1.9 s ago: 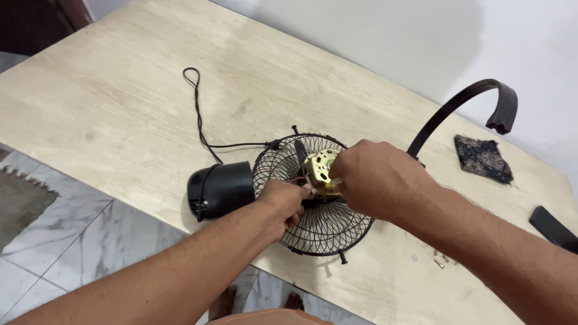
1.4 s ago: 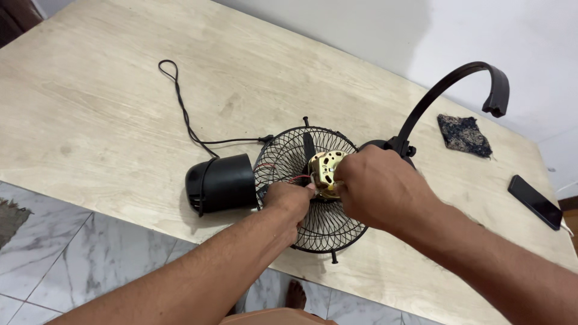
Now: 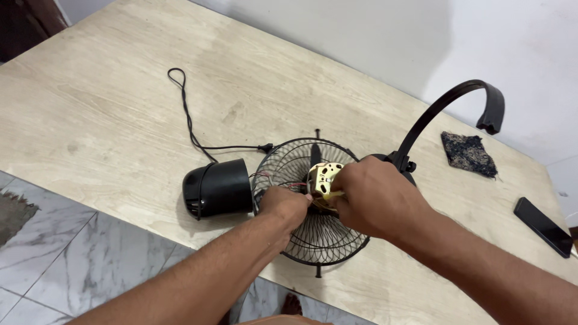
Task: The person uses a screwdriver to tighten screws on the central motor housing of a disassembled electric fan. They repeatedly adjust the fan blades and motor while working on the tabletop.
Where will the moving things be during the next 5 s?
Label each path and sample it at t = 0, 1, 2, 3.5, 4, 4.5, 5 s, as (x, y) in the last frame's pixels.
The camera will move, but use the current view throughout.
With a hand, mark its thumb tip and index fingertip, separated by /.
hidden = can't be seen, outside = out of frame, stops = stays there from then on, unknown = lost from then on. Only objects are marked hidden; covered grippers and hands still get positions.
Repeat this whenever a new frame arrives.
yellow screwdriver with red cap: (332, 195) (333, 202) (343, 200) (338, 205) (349, 209) (342, 203) (351, 200)
left hand: (311, 195)/(301, 206) (317, 201)/(308, 211) (325, 198)/(311, 208) (326, 205)/(329, 217) (328, 202)/(329, 216) (330, 205)/(330, 217) (332, 204)/(334, 221)
right hand: (344, 201)/(341, 201) (349, 205)/(339, 203) (357, 205)/(331, 200) (359, 215)/(337, 209) (353, 207)/(343, 211) (371, 209)/(340, 204) (354, 204)/(341, 202)

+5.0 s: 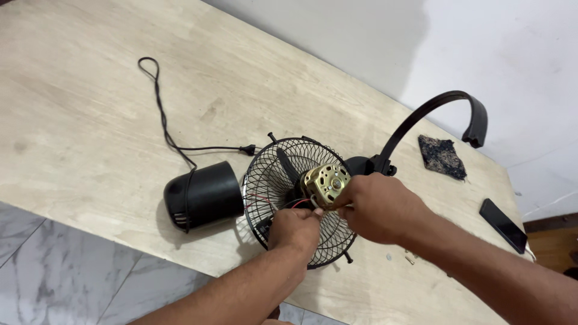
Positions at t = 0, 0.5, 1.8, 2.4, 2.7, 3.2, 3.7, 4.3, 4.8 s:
yellow screwdriver with red cap: (341, 207) (345, 209) (362, 194) (363, 194) (360, 200) (401, 239) (413, 270) (417, 262) (393, 203)
small metal screw: hidden hidden hidden hidden hidden hidden (399, 262) (400, 256) (366, 200)
left hand: (321, 210)/(322, 227) (320, 210)/(321, 224) (312, 206)/(303, 215) (290, 199)/(286, 212) (323, 199)/(286, 165) (361, 207)/(344, 171) (372, 207)/(373, 231) (354, 226)/(358, 242) (322, 202)/(327, 207)
right hand: (345, 212)/(331, 209) (342, 213)/(339, 210) (344, 197)/(340, 204) (344, 204)/(339, 199) (348, 206)/(339, 201) (384, 240)/(376, 235) (401, 269)/(405, 265) (405, 259)/(401, 255) (373, 206)/(366, 200)

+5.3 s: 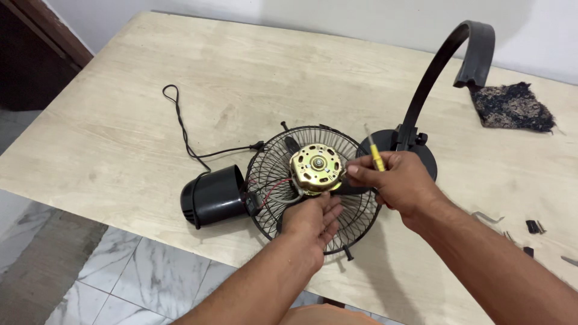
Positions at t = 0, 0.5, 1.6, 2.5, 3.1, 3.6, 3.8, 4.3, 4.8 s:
yellow screwdriver with red cap: (377, 156) (368, 169) (412, 203) (442, 202) (416, 227) (400, 200) (380, 182) (361, 173) (369, 178)
left hand: (327, 194)/(334, 196) (325, 195)/(332, 198) (337, 193)/(340, 194) (322, 199)/(326, 201) (328, 203)/(331, 206) (330, 199)/(332, 200) (326, 191)/(330, 193) (318, 190)/(323, 194) (309, 205)/(320, 208)
right hand: (352, 170)/(351, 171) (344, 184)/(348, 182) (394, 205)/(389, 219) (425, 212)/(434, 215) (393, 241)/(391, 241) (371, 212)/(370, 209) (357, 196)/(354, 193) (340, 192)/(343, 189) (353, 192)/(347, 192)

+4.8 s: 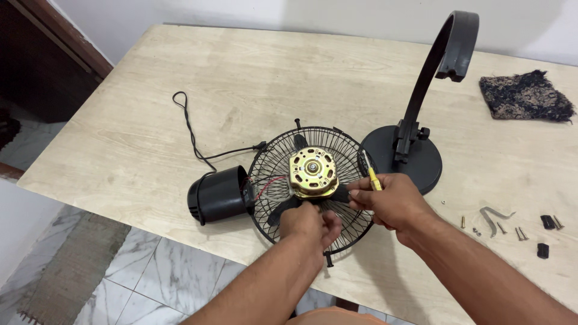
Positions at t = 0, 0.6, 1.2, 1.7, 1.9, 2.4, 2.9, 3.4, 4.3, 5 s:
yellow screwdriver with red cap: (373, 178) (376, 193) (371, 193) (354, 162) (350, 162) (343, 161) (334, 165) (334, 170) (346, 172) (360, 142)
left hand: (313, 207)/(324, 210) (317, 211)/(321, 208) (337, 204)/(339, 207) (320, 196)/(327, 196) (319, 195)/(327, 195) (325, 193)/(328, 197) (317, 198)/(319, 198) (315, 201)/(319, 200) (320, 195)/(329, 195) (309, 192)/(320, 189)
right hand: (357, 193)/(351, 192) (353, 210)/(352, 207) (349, 207)/(346, 200) (336, 181)/(334, 179) (332, 187)/(332, 183) (333, 187)/(336, 189) (325, 189)/(327, 191) (321, 193)/(322, 196) (330, 187)/(332, 191) (332, 164)/(343, 160)

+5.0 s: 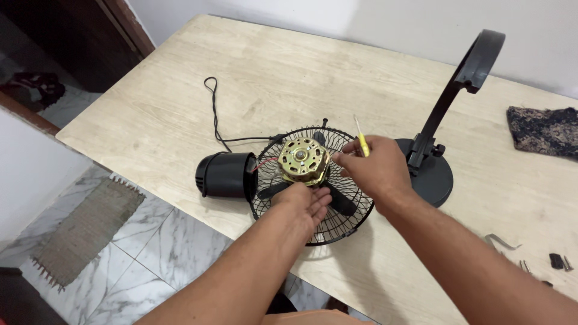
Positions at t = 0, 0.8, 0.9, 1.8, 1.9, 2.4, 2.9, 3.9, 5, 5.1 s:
yellow screwdriver with red cap: (363, 144) (343, 141) (343, 141) (342, 187) (342, 188) (332, 185) hidden hidden (319, 174) (317, 174)
left hand: (309, 187)/(320, 185) (313, 183)/(322, 184) (312, 184)/(321, 186) (316, 194)/(330, 195) (316, 194)/(330, 194) (319, 192)/(330, 194) (322, 192)/(330, 193) (315, 195)/(327, 194) (312, 196)/(324, 201) (311, 197)/(323, 205)
right hand: (334, 159)/(345, 159) (319, 154)/(330, 157) (320, 155)/(331, 157) (345, 193)/(340, 183) (345, 194)/(339, 184) (345, 188)/(328, 184) (348, 180)/(344, 183) (322, 167)/(328, 154) (327, 179)/(336, 159) (320, 178)/(334, 161)

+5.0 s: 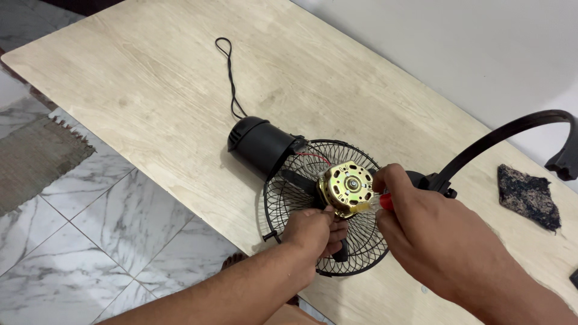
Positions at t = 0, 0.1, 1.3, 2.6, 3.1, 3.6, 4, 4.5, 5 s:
yellow screwdriver with red cap: (370, 204) (370, 205) (355, 200) (354, 205) (369, 201) (365, 200) (358, 200) (364, 205) (370, 209)
right hand: (383, 214)/(390, 192) (377, 213)/(390, 196) (356, 203)/(369, 189) (353, 216)/(357, 195) (368, 202)/(389, 198) (369, 206)/(385, 206) (360, 218)/(362, 189) (371, 220)/(371, 196) (376, 215)/(382, 205)

